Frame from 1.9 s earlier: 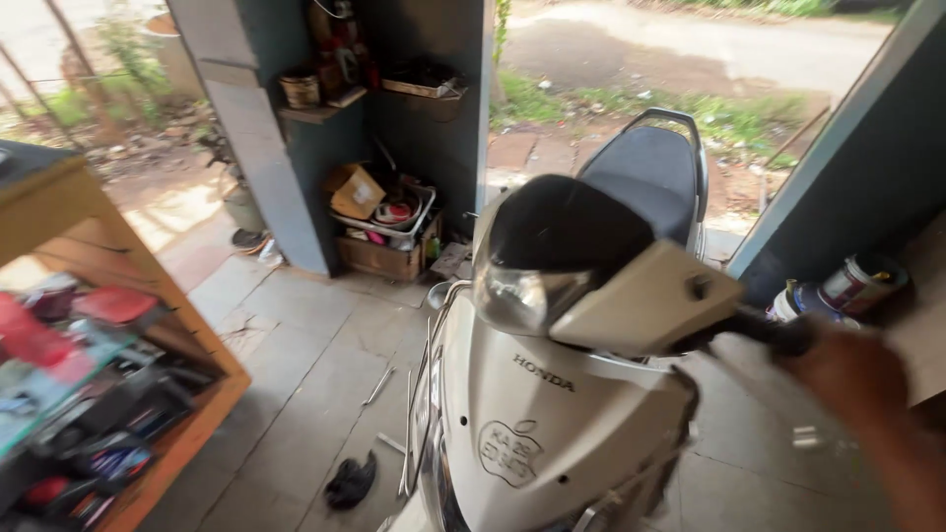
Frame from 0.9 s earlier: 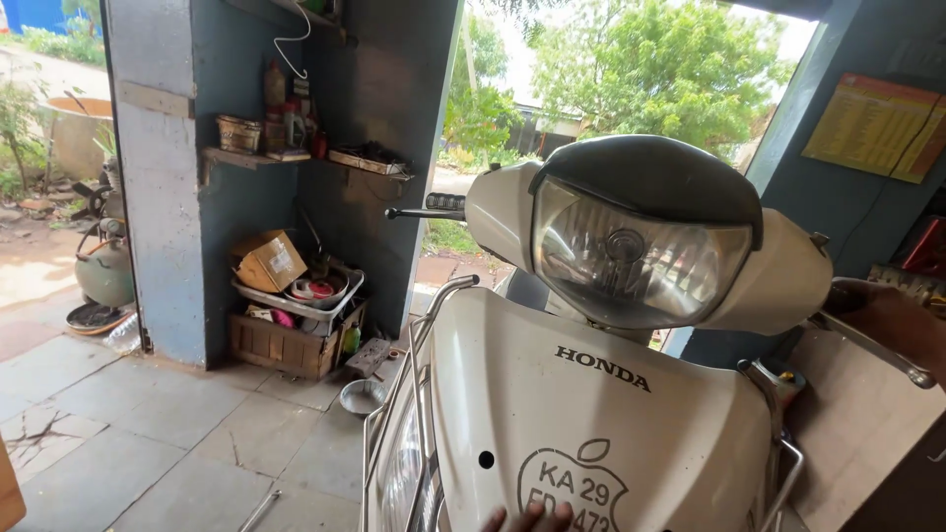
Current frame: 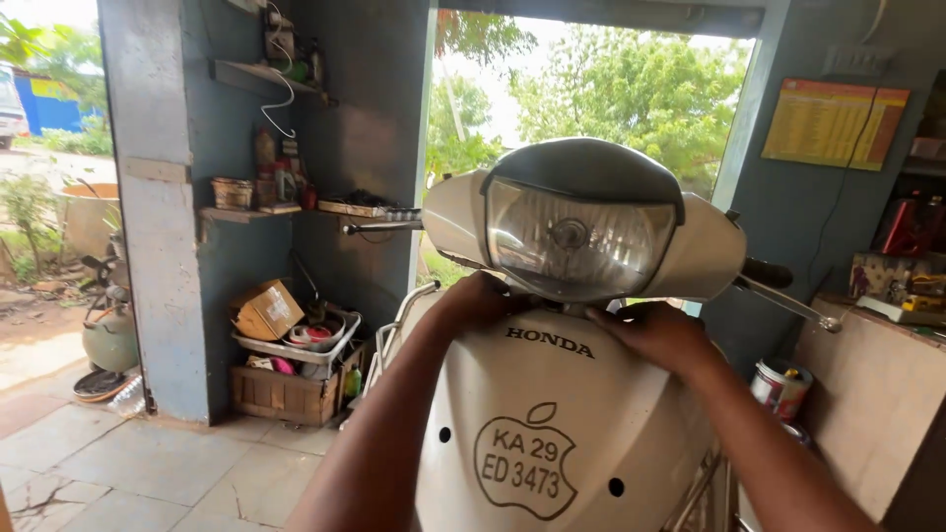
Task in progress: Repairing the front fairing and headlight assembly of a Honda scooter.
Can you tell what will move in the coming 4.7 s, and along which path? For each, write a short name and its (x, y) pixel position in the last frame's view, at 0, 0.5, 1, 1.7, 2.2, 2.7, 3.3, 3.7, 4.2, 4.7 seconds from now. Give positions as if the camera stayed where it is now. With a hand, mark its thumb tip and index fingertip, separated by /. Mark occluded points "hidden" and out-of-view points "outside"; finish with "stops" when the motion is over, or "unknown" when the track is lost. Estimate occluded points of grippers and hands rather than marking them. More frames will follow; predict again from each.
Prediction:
left hand: (538, 304)/(523, 298) (533, 295)/(504, 282) (533, 292)/(504, 283) (527, 293)/(499, 270) (523, 294)/(496, 266) (524, 298)/(485, 281) (523, 296)/(482, 286) (508, 282)/(482, 297) (402, 257)/(394, 234) (361, 262)/(374, 209)
right hand: (599, 314)/(618, 316) (582, 305)/(601, 306) (581, 298)/(608, 316) (586, 306)/(623, 301) (586, 306)/(637, 318) (588, 308)/(625, 296) (595, 308)/(643, 327) (610, 305)/(634, 323) (618, 304)/(637, 314) (621, 300)/(633, 312)

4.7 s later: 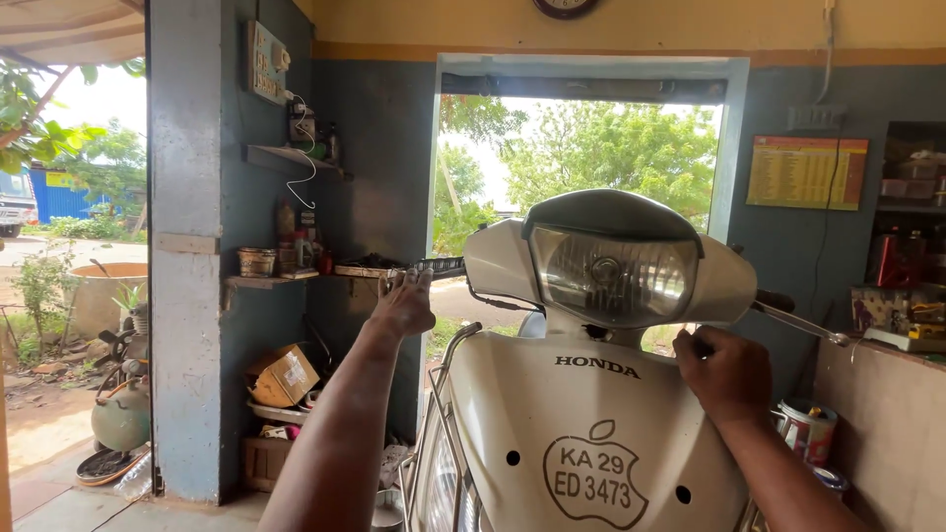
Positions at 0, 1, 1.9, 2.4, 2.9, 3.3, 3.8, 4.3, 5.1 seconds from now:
scooter handlebar and headlight assembly: (609, 263) (617, 267) (616, 263) (594, 263) (534, 246) (564, 248) (564, 241) (565, 246) (580, 241)
left hand: (416, 315)/(425, 266) (476, 227)/(474, 233) (462, 231)/(482, 231) (462, 233)/(477, 239) (441, 291)/(431, 261) (517, 285)/(496, 275) (519, 282)/(504, 278) (514, 285)/(507, 278) (529, 286)/(511, 279)
right hand: (678, 335)/(689, 347) (676, 373)/(688, 367) (663, 390)/(681, 374) (641, 386)/(660, 385) (501, 282)/(509, 258) (515, 284)/(526, 265) (512, 284)/(522, 267) (512, 287)/(521, 280) (525, 287)/(536, 270)

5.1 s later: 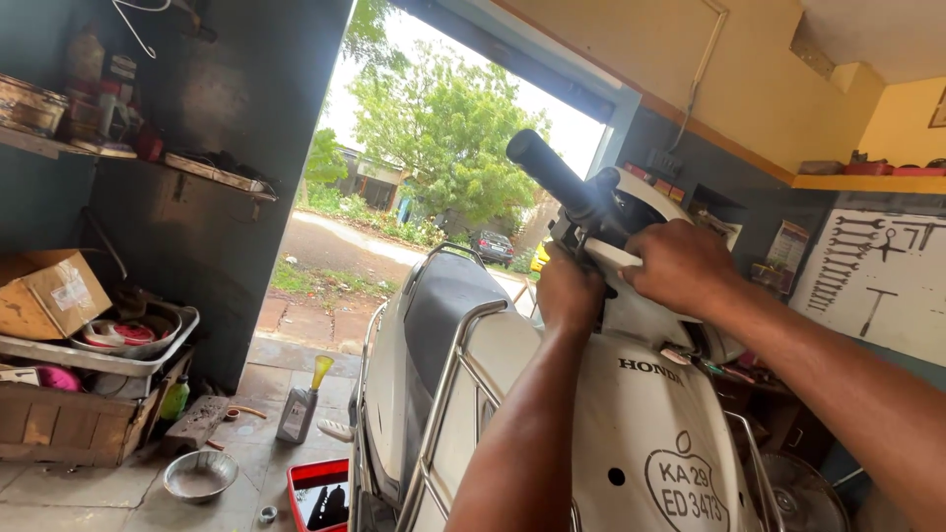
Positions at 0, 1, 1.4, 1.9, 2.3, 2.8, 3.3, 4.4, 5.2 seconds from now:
scooter handlebar and headlight assembly: (650, 229) (659, 228) (664, 235) (654, 231) (648, 226) (658, 230) (650, 236) (660, 245) (669, 267)
left hand: (590, 270)/(561, 256) (591, 268)/(591, 243) (593, 272)/(597, 254) (589, 271)/(590, 251) (584, 272)/(587, 251) (586, 267)/(586, 241) (576, 272)/(583, 251) (573, 233)/(579, 248) (577, 231)/(579, 245)
right hand: (626, 275)/(634, 256) (618, 275)/(624, 264) (613, 271)/(632, 266) (628, 281)/(635, 256) (625, 277)/(637, 256) (623, 268)/(636, 250) (614, 271)/(624, 254) (609, 272)/(624, 267) (712, 326)/(743, 313)

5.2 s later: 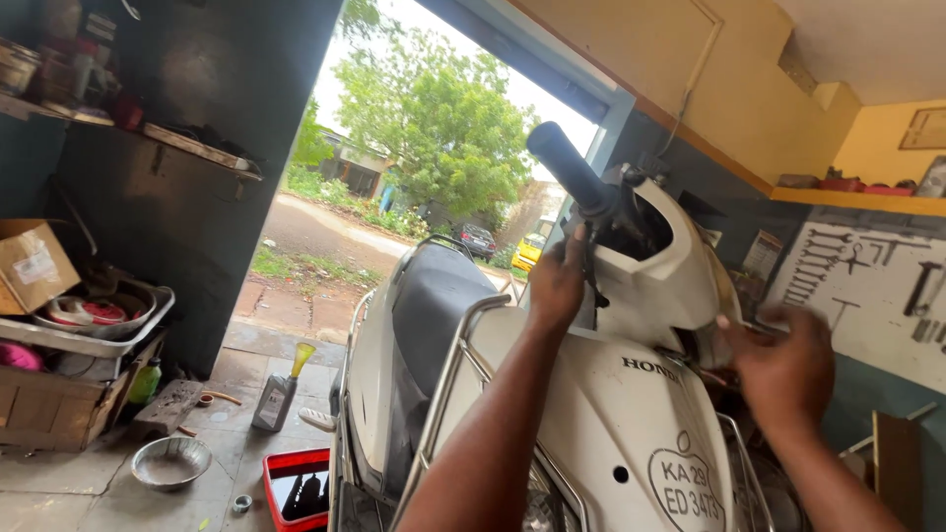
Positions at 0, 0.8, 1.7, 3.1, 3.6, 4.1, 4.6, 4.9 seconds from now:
scooter handlebar and headlight assembly: (670, 269) (669, 271) (667, 277) (666, 285) (668, 279) (645, 270) (663, 266) (668, 264)
left hand: (580, 228)/(578, 242) (573, 228)/(586, 250) (568, 233)/(578, 248) (551, 239)/(572, 252) (565, 242)/(581, 248) (517, 233)/(542, 239) (494, 237)/(518, 235) (499, 233)/(519, 231)
right hand: (707, 329)/(739, 319) (629, 337)/(642, 351) (605, 324)/(633, 342) (722, 349)/(737, 331) (723, 341)/(726, 333) (729, 339)/(740, 321) (760, 355)/(764, 306) (769, 385)/(773, 324)

